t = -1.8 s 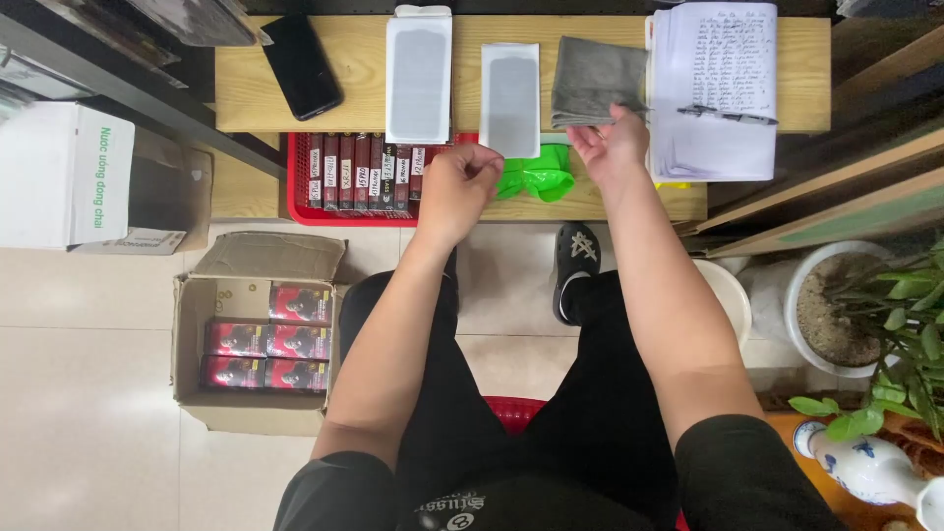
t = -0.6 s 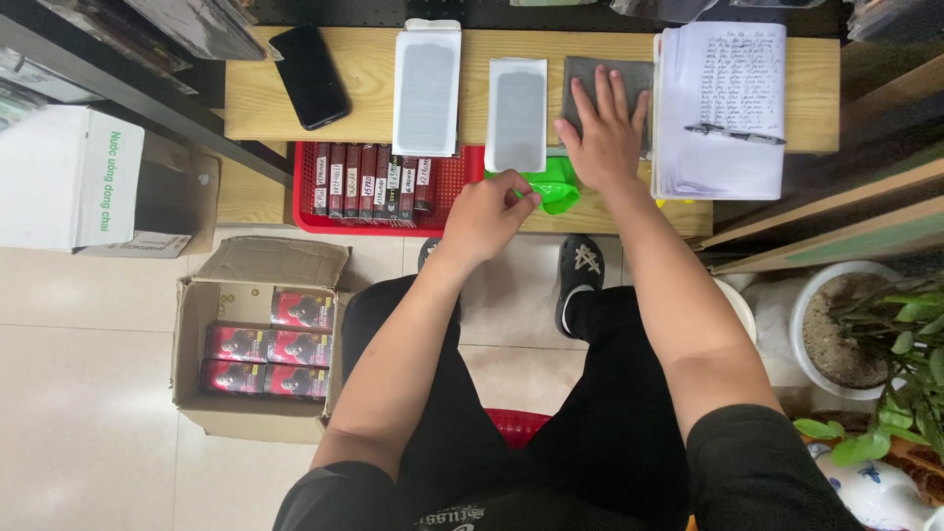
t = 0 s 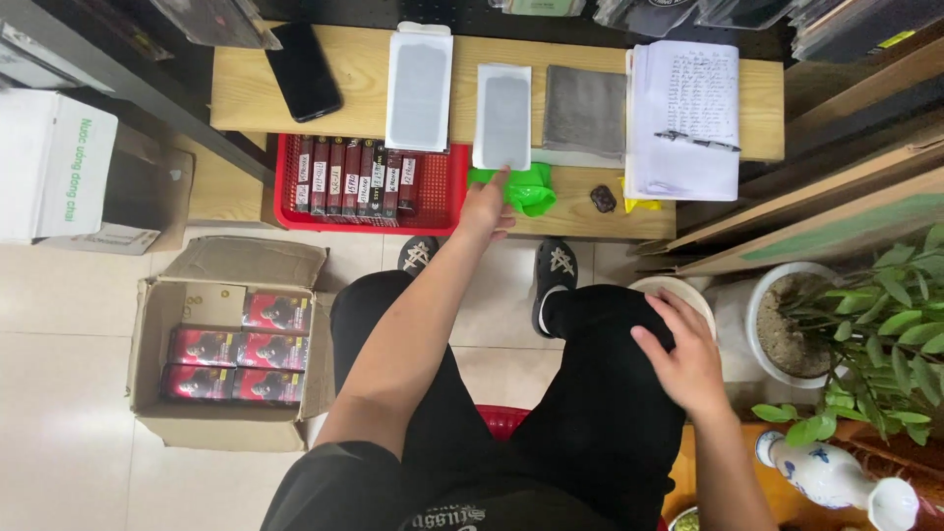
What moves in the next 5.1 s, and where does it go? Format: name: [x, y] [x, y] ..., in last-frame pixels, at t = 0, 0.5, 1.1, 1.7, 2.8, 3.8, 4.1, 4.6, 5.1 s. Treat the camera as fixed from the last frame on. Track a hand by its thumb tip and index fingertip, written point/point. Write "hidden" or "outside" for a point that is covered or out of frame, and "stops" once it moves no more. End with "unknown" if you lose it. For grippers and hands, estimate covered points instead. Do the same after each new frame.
white paper sleeve: [503, 117] [498, 110] [546, 134] [516, 173] [555, 230] [585, 264] [566, 255] [560, 250] [537, 219]
black glass screen protector with eagle print: hidden hidden hidden hidden [551, 209] [653, 160] [596, 178] [579, 198] [543, 183]
left hand: [506, 170]/[491, 189] [488, 152]/[494, 162] [522, 188]/[516, 199] [481, 116]/[550, 133] [539, 174]/[588, 207] [564, 223]/[625, 248] [540, 204]/[607, 223] [540, 200]/[598, 209] [508, 176]/[570, 181]
right hand: [634, 331]/[646, 296] [617, 285]/[626, 282] [542, 166]/[536, 174] [514, 218]/[499, 246] [616, 167]/[571, 141] [726, 122]/[690, 92] [665, 128]/[629, 105] [639, 144]/[604, 119] [620, 162]/[596, 115]

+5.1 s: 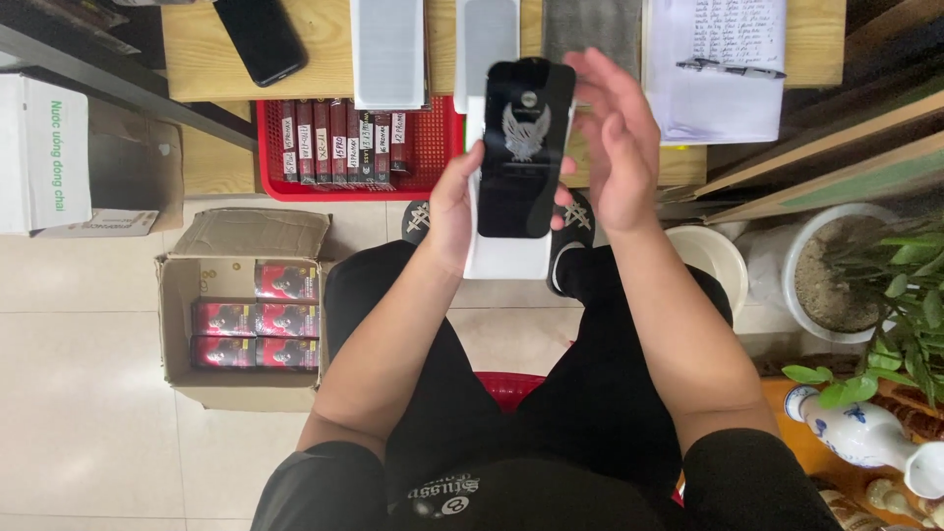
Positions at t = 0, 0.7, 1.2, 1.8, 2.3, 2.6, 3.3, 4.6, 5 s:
white paper sleeve: [512, 199] [416, 155] [471, 175] [526, 204] [507, 196] [509, 196] [501, 194] [459, 165] [435, 156]
black glass screen protector with eagle print: [524, 149] [406, 96] [477, 127] [536, 170] [514, 191] [515, 190] [505, 183] [463, 155] [441, 143]
left hand: [481, 144]/[557, 144] [358, 102]/[453, 91] [430, 117]/[522, 115] [494, 147]/[578, 167] [477, 141]/[553, 158] [481, 143]/[556, 162] [466, 148]/[544, 136] [419, 112]/[483, 101] [385, 107]/[469, 95]
right hand: [612, 120]/[586, 57] [448, 275]/[433, 236] [614, 137]/[588, 169] [621, 136]/[594, 80] [579, 155]/[554, 102] [615, 114]/[604, 100] [653, 113]/[598, 79] [477, 271]/[448, 206] [467, 294]/[428, 237]

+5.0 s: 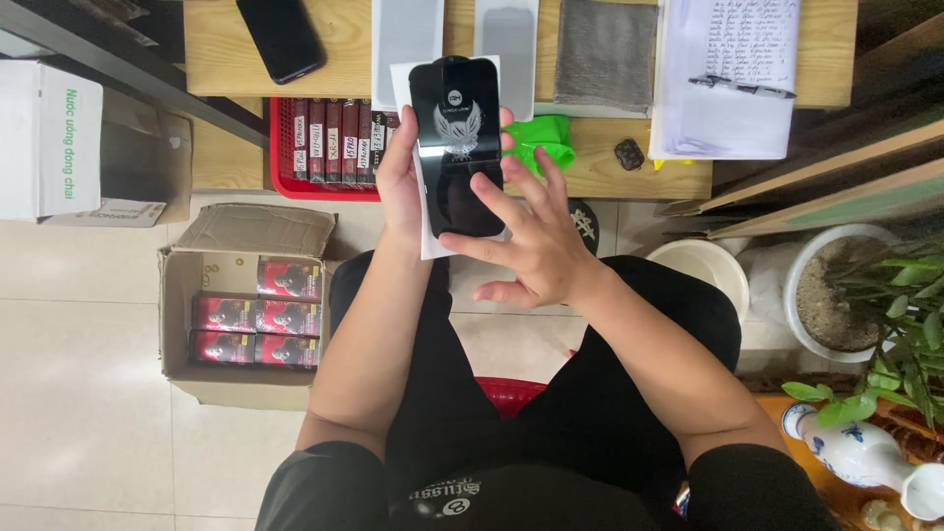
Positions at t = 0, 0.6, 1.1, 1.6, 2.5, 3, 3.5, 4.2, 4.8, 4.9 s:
white paper sleeve: [454, 159] [529, 207] [476, 173] [501, 193] [479, 174] [513, 201] [527, 219] [509, 195] [458, 159] [443, 152]
black glass screen protector with eagle print: [460, 148] [538, 204] [484, 159] [513, 182] [486, 162] [523, 192] [545, 212] [525, 183] [472, 139] [455, 128]
left hand: [407, 110]/[491, 101] [514, 161]/[561, 169] [437, 118]/[517, 125] [478, 136]/[548, 134] [438, 117]/[518, 122] [488, 136]/[550, 128] [530, 175]/[569, 171] [484, 137]/[557, 139] [432, 104]/[486, 108] [411, 95]/[464, 97]
right hand: [480, 297]/[442, 239] [595, 191]/[570, 117] [485, 300]/[449, 245] [513, 260]/[478, 197] [483, 302]/[442, 247] [522, 250]/[490, 177] [568, 210]/[548, 128] [593, 188]/[572, 104] [550, 231]/[508, 162] [544, 241]/[497, 180]

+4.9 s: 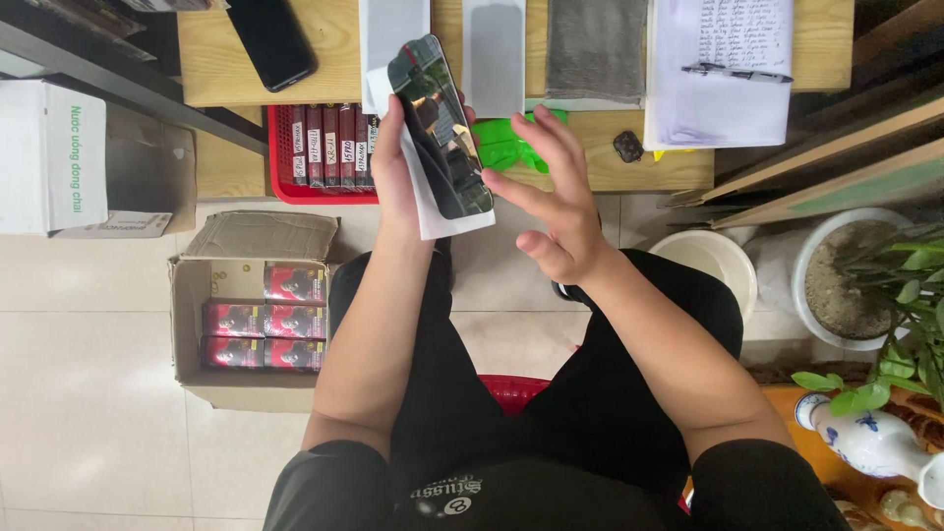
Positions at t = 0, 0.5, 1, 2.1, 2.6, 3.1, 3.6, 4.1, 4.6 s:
white paper sleeve: [431, 152] [421, 152] [426, 140] [417, 144] [417, 157] [419, 154] [468, 174] [512, 191] [510, 189]
black glass screen protector with eagle print: [441, 128] [431, 124] [429, 121] [420, 124] [428, 127] [439, 139] [496, 174] [530, 203] [529, 189]
left hand: [395, 97]/[449, 97] [377, 99]/[443, 65] [366, 100]/[445, 65] [354, 107]/[373, 56] [371, 110]/[374, 57] [392, 112]/[397, 59] [479, 154]/[493, 87] [550, 214]/[550, 130] [560, 200]/[537, 109]
right hand: [530, 238]/[482, 178] [532, 245]/[483, 187] [498, 281]/[456, 220] [518, 246]/[500, 162] [502, 276]/[469, 204] [506, 289]/[462, 228] [524, 257]/[483, 196] [578, 217]/[541, 142] [544, 164]/[554, 88]

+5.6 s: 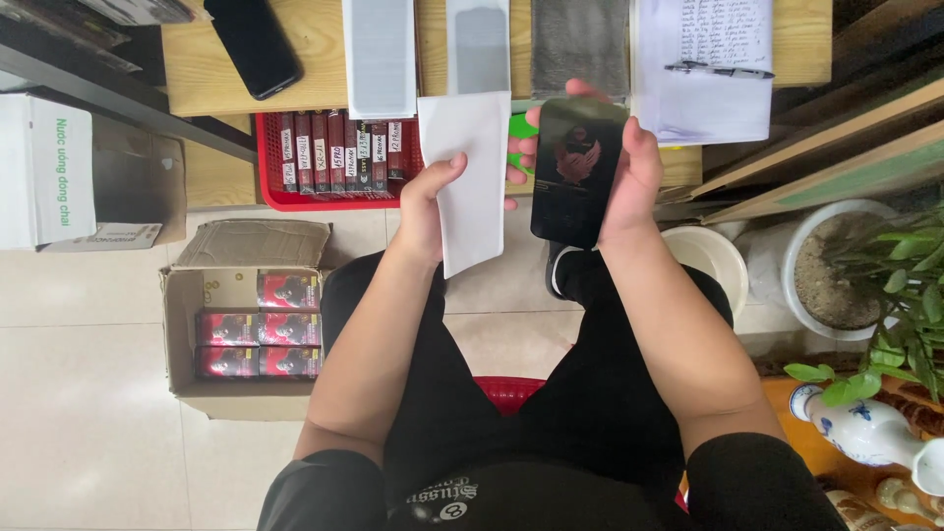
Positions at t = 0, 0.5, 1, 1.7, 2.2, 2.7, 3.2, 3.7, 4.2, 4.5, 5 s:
white paper sleeve: [468, 180] [477, 180] [487, 172] [493, 163] [492, 165] [490, 162] [486, 166] stops
left hand: [465, 160]/[511, 137] [472, 156]/[512, 145] [469, 139]/[490, 131] [489, 143]/[494, 168] [490, 144]/[485, 179] [488, 141]/[492, 168] [473, 134]/[482, 138] [470, 133]/[472, 148] [478, 136]/[472, 154] [479, 136]/[470, 156] [476, 135]/[465, 161]
right hand: [627, 124]/[570, 91] [606, 133]/[570, 90] [636, 97]/[585, 60] [633, 89]/[587, 69] [638, 97]/[588, 70] [636, 107]/[586, 79] [620, 120]/[575, 94] [617, 127]/[572, 103] [614, 125]/[567, 104] stops

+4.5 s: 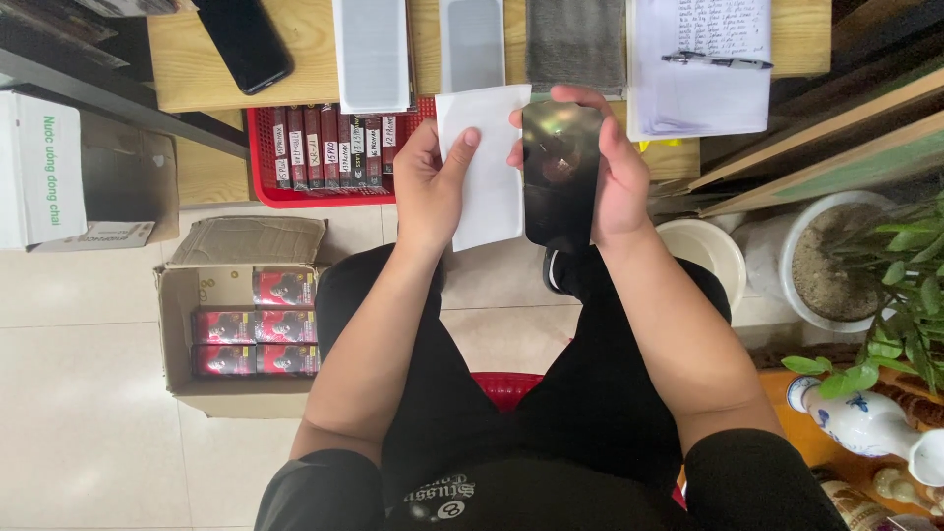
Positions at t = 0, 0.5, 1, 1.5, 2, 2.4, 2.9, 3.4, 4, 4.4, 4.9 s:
white paper sleeve: [485, 165] [478, 164] [483, 172] [491, 183] [505, 157] [508, 157] [511, 190] [509, 188] [488, 172] [463, 180] [489, 147]
black glass screen protector with eagle print: [561, 174] [562, 175] [572, 175] [582, 164] [623, 106] [585, 108] [529, 141] [512, 183] hidden hidden hidden
left hand: [472, 131]/[464, 152] [469, 130]/[459, 157] [486, 143]/[472, 164] [504, 162]/[482, 182] [489, 169]/[489, 168] [508, 165]/[502, 156] [514, 160]/[514, 162] [509, 156]/[507, 156] [470, 128]/[468, 139] [361, 88]/[393, 121] [479, 133]/[468, 142]
right hand: [607, 120]/[558, 100] [606, 117]/[557, 99] [620, 115]/[563, 96] [642, 102]/[586, 69] [720, 66]/[688, 43] [625, 87]/[642, 62] [582, 113]/[571, 65] [536, 153]/[532, 113] [491, 203]/[486, 174] [462, 237]/[452, 218] [474, 239]/[472, 237]

